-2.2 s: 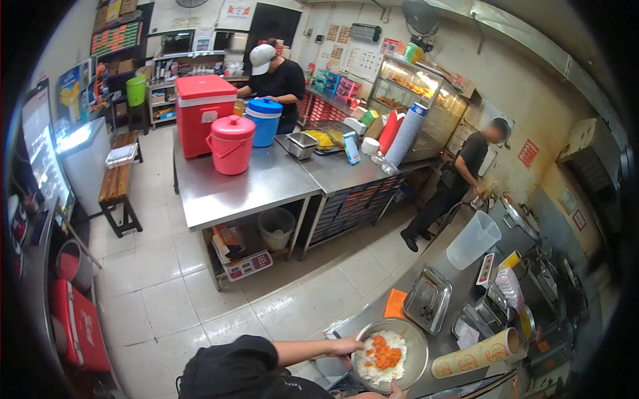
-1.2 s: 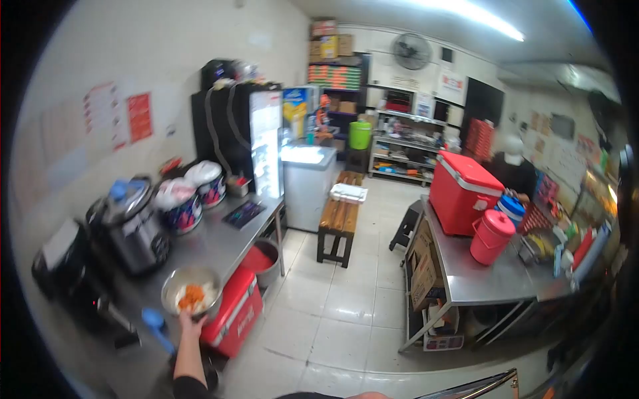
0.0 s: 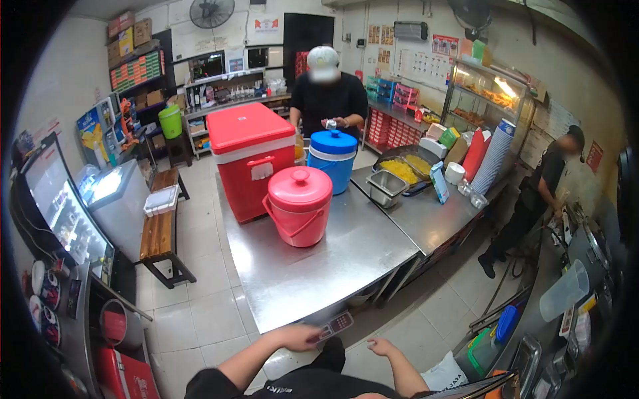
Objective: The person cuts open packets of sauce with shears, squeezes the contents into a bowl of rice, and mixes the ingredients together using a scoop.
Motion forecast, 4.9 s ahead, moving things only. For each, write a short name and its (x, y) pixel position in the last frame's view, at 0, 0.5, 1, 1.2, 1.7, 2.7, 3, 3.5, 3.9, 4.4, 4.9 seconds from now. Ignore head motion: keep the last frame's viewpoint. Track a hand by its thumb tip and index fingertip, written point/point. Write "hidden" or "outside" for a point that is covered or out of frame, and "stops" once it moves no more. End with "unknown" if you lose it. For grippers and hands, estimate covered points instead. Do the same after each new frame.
round blue cooler lid: (333, 142) (333, 142) (333, 142) (335, 142) (334, 147) (335, 154) (335, 154) hidden hidden hidden hidden
left hand: (312, 349)/(322, 335) (416, 193)/(428, 182) (402, 161)/(407, 156) (361, 156)/(364, 152) (334, 159)/(336, 153) (342, 290)/(337, 288) (325, 375)/(319, 375) outside outside unknown
right hand: (367, 349)/(368, 342) (398, 270)/(392, 271) (339, 136)/(336, 129) (333, 136)/(330, 134) (333, 141)/(330, 139) (348, 169)/(343, 157) (318, 318)/(306, 314) (237, 371)/(239, 369) unknown

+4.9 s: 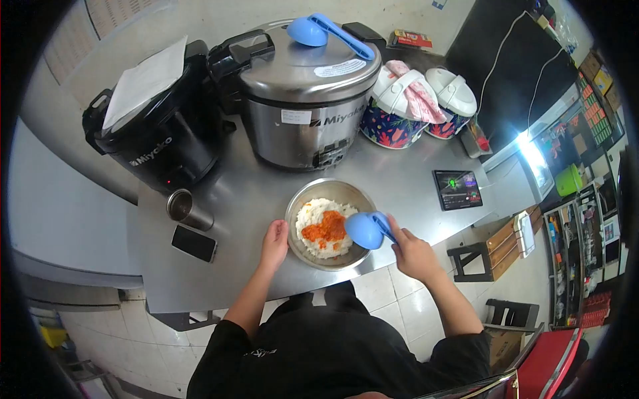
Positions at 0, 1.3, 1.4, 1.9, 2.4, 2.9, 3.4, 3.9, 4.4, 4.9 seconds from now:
blue plastic rice scoop: (369, 229) (324, 214) (321, 220) (333, 228) (326, 231) (327, 219) (347, 230) (331, 226) (333, 228) (338, 238)
left hand: (284, 227)/(286, 225) (292, 222)/(289, 222) (292, 221)/(290, 221) (291, 216)/(291, 217) (290, 214)/(289, 215) (296, 215)/(296, 216) stops
right hand: (398, 248)/(391, 221) (345, 222)/(337, 209) (342, 222)/(335, 213) (350, 224)/(341, 217) (343, 230)/(332, 222) (344, 226)/(333, 214) (356, 240)/(351, 232) (345, 234)/(336, 225) (352, 228)/(338, 220) (355, 241)/(343, 230)

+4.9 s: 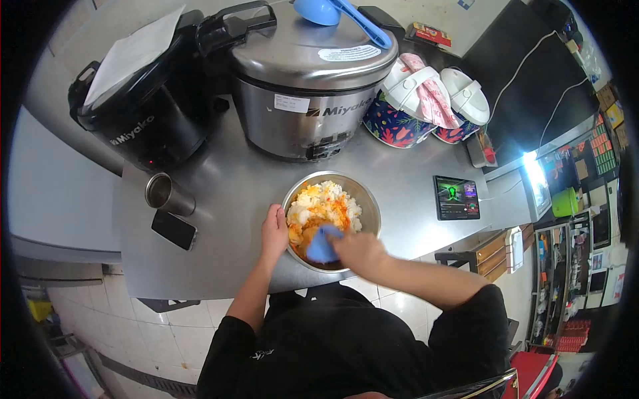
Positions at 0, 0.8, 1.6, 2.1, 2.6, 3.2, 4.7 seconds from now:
steel bowl of rice and sauce: (332, 221) (331, 223) (335, 228) (337, 228) (336, 230) (337, 233) (334, 227)
blue plastic rice scoop: (324, 244) (307, 219) (324, 226) (330, 222) (330, 218) (329, 232) (351, 214)
left hand: (281, 209)/(282, 210) (281, 208)/(284, 210) (287, 208)/(288, 210) (290, 206)/(291, 209) (290, 206)/(291, 209) (293, 204)/(294, 205) (310, 181)/(312, 187)
right hand: (342, 249)/(332, 235) (327, 214)/(312, 213) (340, 238)/(329, 223) (349, 226)/(337, 209) (347, 223)/(327, 220) (351, 245)/(334, 230) (362, 225)/(355, 213)

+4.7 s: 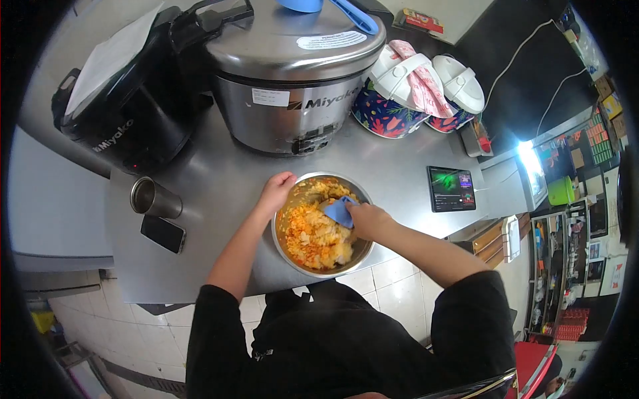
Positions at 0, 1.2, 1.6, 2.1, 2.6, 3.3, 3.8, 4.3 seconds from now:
blue plastic rice scoop: (340, 210) (308, 231) (322, 204) (326, 243) (320, 248) (306, 221) (319, 222) (328, 237)
left hand: (296, 178)/(299, 183) (274, 216)/(282, 221) (271, 211)/(276, 217) (274, 210)/(277, 215) (279, 209)/(280, 215) (281, 201)/(282, 206) (281, 204)/(281, 209) (285, 209)/(286, 213)
right hand: (352, 222)/(345, 209) (336, 237)/(319, 222) (341, 211)/(327, 203) (343, 253)/(326, 237) (339, 257)/(329, 242) (328, 216)/(312, 218) (345, 236)/(328, 217) (343, 245)/(333, 228)

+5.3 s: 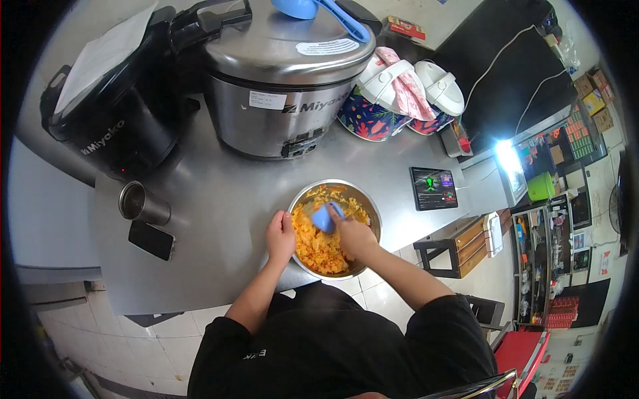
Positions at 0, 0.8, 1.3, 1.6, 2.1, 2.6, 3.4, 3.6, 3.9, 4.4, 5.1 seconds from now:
steel bowl of rice and sauce: (333, 229) (338, 221) (339, 221) (340, 221) (344, 225) (344, 221) (340, 216) (337, 214) (343, 219) (344, 215) (344, 211)
blue plastic rice scoop: (326, 217) (341, 220) (324, 208) (356, 210) (331, 232) (347, 216) (341, 219) (342, 198) (335, 203) (341, 211) (334, 215)
left hand: (287, 213)/(287, 222) (289, 234)/(288, 243) (295, 201)/(294, 211) (298, 209)/(299, 219) (299, 217)/(302, 229) (300, 217)/(303, 229) (294, 208)/(296, 218) (295, 210)/(296, 221) (299, 214)/(300, 225) (302, 216)/(301, 225) (304, 183)/(300, 192)
right hand: (345, 234)/(334, 208) (359, 225)/(341, 207) (347, 207)/(327, 209) (365, 219)/(354, 202) (342, 243)/(329, 223) (361, 231)/(348, 210) (356, 218)/(333, 210) (359, 206)/(337, 196) (352, 218)/(340, 192) (355, 230)/(341, 205) (352, 220)/(333, 204)

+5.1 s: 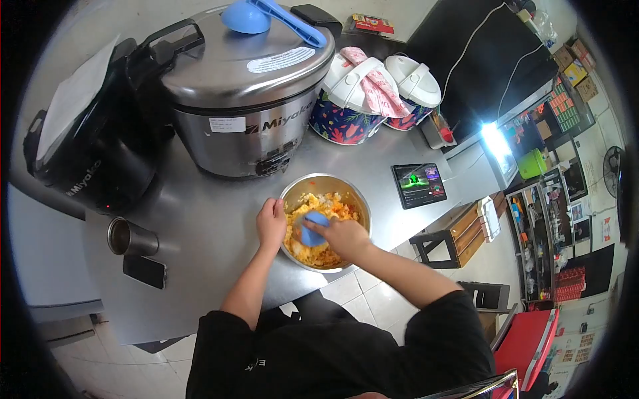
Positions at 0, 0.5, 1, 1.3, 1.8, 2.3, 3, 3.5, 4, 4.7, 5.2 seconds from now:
steel bowl of rice and sauce: (323, 222) (329, 234) (336, 230) (335, 229) (332, 226) (332, 233) (335, 235) (335, 230) stops
blue plastic rice scoop: (313, 228) (346, 230) (329, 240) (333, 248) (323, 237) (350, 231) (337, 244) (318, 228) (353, 228) (332, 227) (333, 204)
left hand: (280, 199)/(278, 208) (284, 217)/(284, 229) (292, 234)/(294, 245) (294, 239)/(294, 250) (290, 199)/(288, 210) (287, 212)/(287, 224) (289, 220)/(291, 232) (291, 224)/(293, 235) (287, 221)/(291, 234) (289, 226)/(293, 238) (290, 211)/(288, 222)
right hand: (332, 231)/(310, 217) (358, 244)/(349, 217) (337, 248)/(326, 226) (344, 251)/(332, 233) (340, 237)/(318, 230) (355, 239)/(352, 213) (347, 254)/(334, 233) (340, 234)/(322, 215) (364, 241)/(350, 218) (344, 243)/(330, 219) (349, 222)/(331, 203)

